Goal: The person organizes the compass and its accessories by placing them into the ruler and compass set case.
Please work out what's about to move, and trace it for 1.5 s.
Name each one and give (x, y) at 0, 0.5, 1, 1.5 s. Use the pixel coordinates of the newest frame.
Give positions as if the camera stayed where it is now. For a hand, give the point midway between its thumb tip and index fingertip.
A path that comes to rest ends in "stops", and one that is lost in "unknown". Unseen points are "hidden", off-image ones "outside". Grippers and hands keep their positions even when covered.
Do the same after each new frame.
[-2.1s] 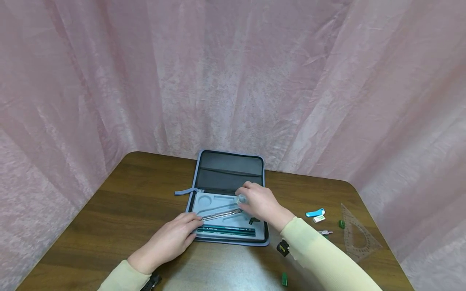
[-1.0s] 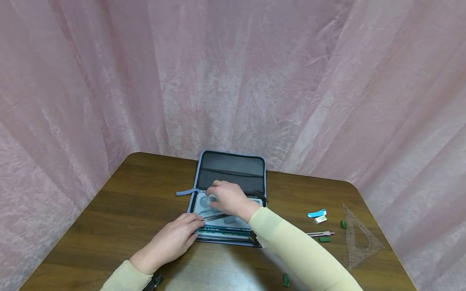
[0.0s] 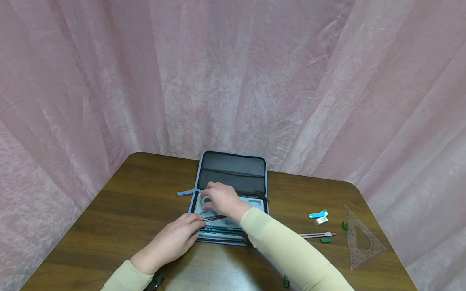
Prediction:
right hand: (199, 202) (199, 203) (206, 202) (224, 211)

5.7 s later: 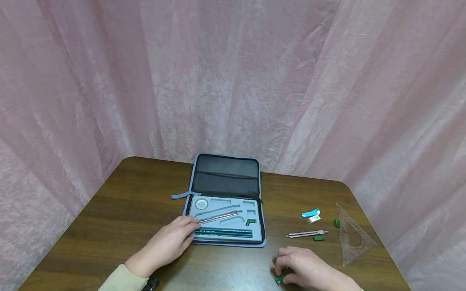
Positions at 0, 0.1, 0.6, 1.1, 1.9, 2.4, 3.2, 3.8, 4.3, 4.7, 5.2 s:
small green rectangular lead box: (280, 279) (280, 278) (276, 270) (274, 245) (267, 221) (260, 214) (242, 205) (233, 203) (226, 201) (221, 200) (216, 201)
right hand: (276, 279) (276, 278) (274, 269) (272, 246) (266, 221) (258, 215) (239, 206) (232, 203) (226, 201) (221, 200) (216, 200)

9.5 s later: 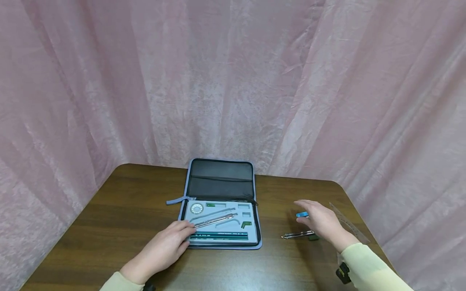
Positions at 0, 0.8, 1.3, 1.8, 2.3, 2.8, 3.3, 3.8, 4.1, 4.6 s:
small green rectangular lead box: (313, 238) (313, 238) (312, 238) (311, 239) (312, 239) (304, 232) (284, 223) (262, 214) (252, 211) (241, 206)
right hand: (292, 212) (309, 236) (311, 240) (311, 242) (311, 241) (302, 233) (283, 224) (262, 215) (252, 212) (240, 207)

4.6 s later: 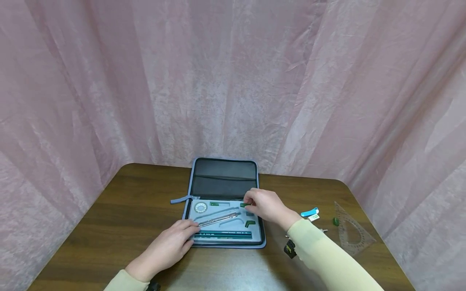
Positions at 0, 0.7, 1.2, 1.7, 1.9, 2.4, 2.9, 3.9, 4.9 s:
small green rectangular lead box: (245, 205) (229, 201) (224, 202) stops
right hand: (244, 206) (229, 202) (223, 202) (222, 203) (222, 203) (222, 203) (234, 200) (282, 205) (302, 216)

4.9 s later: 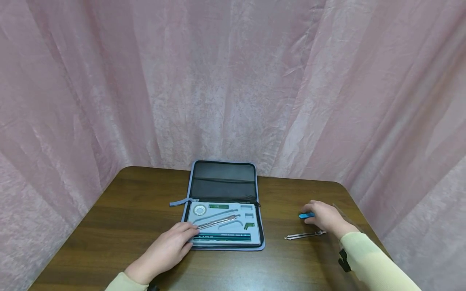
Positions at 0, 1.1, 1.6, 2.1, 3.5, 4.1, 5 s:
small blue utility knife: (307, 215) (306, 214) (295, 208) (283, 208) (231, 224) (226, 227) (226, 227)
right hand: (300, 218) (302, 216) (289, 209) (278, 207) (229, 221) (223, 224) (224, 224)

